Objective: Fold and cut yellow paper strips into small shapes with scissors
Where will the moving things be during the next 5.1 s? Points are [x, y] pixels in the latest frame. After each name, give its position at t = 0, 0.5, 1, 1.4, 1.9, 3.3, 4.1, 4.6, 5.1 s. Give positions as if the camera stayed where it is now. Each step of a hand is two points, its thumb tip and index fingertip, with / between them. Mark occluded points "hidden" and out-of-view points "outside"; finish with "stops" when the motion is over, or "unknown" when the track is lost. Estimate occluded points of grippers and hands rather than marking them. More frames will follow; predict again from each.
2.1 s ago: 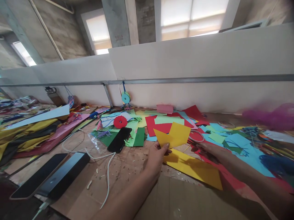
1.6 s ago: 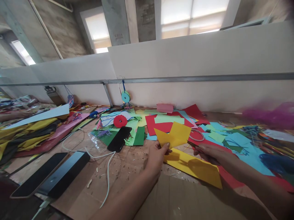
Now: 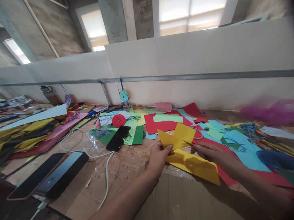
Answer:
pointed yellow paper piece: [169, 141] [169, 140] [171, 142] [174, 143] [174, 144] [172, 141] [169, 139] [176, 141] [185, 152]
small yellow paper square: [185, 133] [185, 133] [188, 134] [190, 136] [190, 137] hidden hidden hidden hidden
small metal snip scissors: [191, 145] [190, 145] [190, 145] [190, 146] [192, 148] [203, 141] [213, 150] stops
left hand: [175, 145]/[172, 143] [175, 145]/[172, 143] [177, 146]/[174, 144] [179, 148]/[176, 146] [180, 149]/[178, 148] [176, 146]/[173, 145] [173, 143]/[171, 141] [178, 148]/[178, 146] [178, 151]/[181, 146]
right hand: [194, 143]/[193, 154] [194, 144]/[193, 155] [193, 145]/[192, 155] [192, 146]/[193, 155] [192, 146]/[194, 156] [203, 142]/[204, 147] unknown

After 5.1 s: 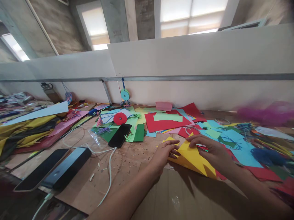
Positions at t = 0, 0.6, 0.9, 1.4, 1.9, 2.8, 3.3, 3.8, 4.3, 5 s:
pointed yellow paper piece: [185, 149] [181, 140] [180, 142] [185, 142] [186, 143] [188, 141] [188, 141] [188, 140] [185, 143] [184, 142]
left hand: [177, 147]/[181, 143] [180, 145]/[176, 149] [182, 147]/[176, 150] [186, 149]/[181, 153] [188, 152]/[182, 154] [180, 143]/[180, 151] [185, 149]/[181, 153] [187, 149]/[181, 153] [190, 152]/[186, 155] [186, 150]/[184, 154]
right hand: [195, 147]/[192, 149] [188, 153]/[185, 149] [186, 152]/[185, 152] [188, 147]/[190, 149] [188, 146]/[191, 147] [190, 144]/[191, 147] [189, 144]/[191, 147] [190, 144]/[192, 148] [186, 147]/[189, 150] [186, 148]/[189, 152]

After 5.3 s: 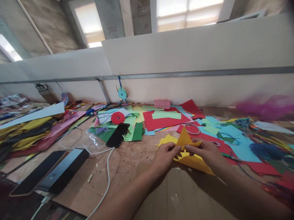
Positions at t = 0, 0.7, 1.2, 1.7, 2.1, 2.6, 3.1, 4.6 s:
pointed yellow paper piece: [185, 139] [188, 136] [188, 136] [186, 137] [185, 136] [187, 142] [188, 142] [187, 145]
left hand: [182, 146]/[182, 152] [177, 142]/[179, 148] [178, 145]/[180, 149] [181, 144]/[180, 149] [179, 142]/[177, 148] [181, 145]/[178, 150] [179, 144]/[178, 151] [181, 145]/[181, 156]
right hand: [185, 146]/[186, 148] [188, 141]/[188, 143] [188, 142]/[188, 145] [186, 144]/[186, 145] [186, 144]/[185, 145] [186, 146]/[182, 144] [189, 144]/[188, 141] [188, 145]/[186, 143]

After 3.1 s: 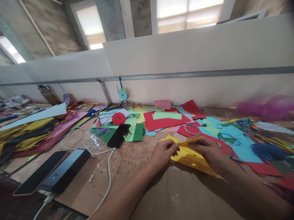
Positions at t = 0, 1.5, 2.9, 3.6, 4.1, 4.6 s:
left hand: [179, 144]/[178, 151] [182, 145]/[182, 156] [177, 143]/[177, 153] [181, 146]/[179, 155] [186, 149]/[184, 160] [183, 148]/[181, 156]
right hand: [189, 144]/[189, 141] [189, 145]/[187, 143] [190, 140]/[188, 140] [186, 143]/[184, 146] [188, 142]/[186, 146] [187, 143]/[187, 143]

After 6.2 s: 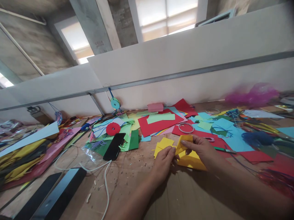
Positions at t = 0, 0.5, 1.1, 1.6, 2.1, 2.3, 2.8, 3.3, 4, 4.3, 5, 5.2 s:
pointed yellow paper piece: [184, 144] [184, 143] [185, 147] [197, 164] [192, 166] [190, 166] [195, 168] [198, 168] [196, 168] [193, 169] [184, 173] [186, 177]
left hand: [175, 148]/[178, 159] [176, 149]/[178, 159] [181, 151]/[178, 158] [194, 169]/[189, 177] [191, 174]/[184, 178] [190, 173]/[185, 177] [193, 175]/[186, 181] [187, 171]/[184, 176] [187, 172]/[185, 178] [182, 168]/[182, 172] [181, 170]/[181, 164] [186, 175]/[184, 169]
right hand: [181, 142]/[182, 143] [182, 140]/[182, 142] [185, 139]/[186, 141] [207, 144]/[207, 145] [191, 176]/[187, 169] [196, 167]/[194, 167] [192, 169]/[190, 164] [200, 162]/[197, 156] [203, 163]/[198, 157] [204, 162]/[200, 156] [195, 173]/[188, 168] [190, 175]/[191, 179]

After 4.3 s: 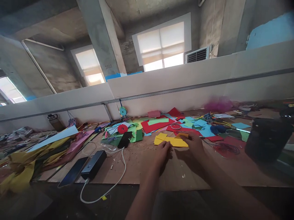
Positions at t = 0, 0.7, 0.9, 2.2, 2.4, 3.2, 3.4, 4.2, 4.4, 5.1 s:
pointed yellow paper piece: [176, 142] [171, 144] [172, 146] [178, 151] [179, 150] [179, 150] [175, 147] [172, 147] [172, 147] [172, 145]
left hand: [170, 141]/[171, 147] [169, 141]/[170, 142] [171, 142]/[172, 144] [179, 149]/[177, 152] [179, 149]/[177, 153] [180, 148]/[179, 151] [177, 146]/[176, 148] [171, 143]/[172, 143] [171, 143]/[172, 143] [174, 144]/[174, 146]
right hand: [181, 136]/[180, 135] [176, 142]/[173, 141] [174, 143]/[175, 148] [175, 142]/[178, 144] [176, 140]/[179, 143] [176, 140]/[179, 143] [174, 142]/[175, 143] [176, 148]/[172, 145] [175, 147]/[173, 145] [175, 145]/[177, 146]

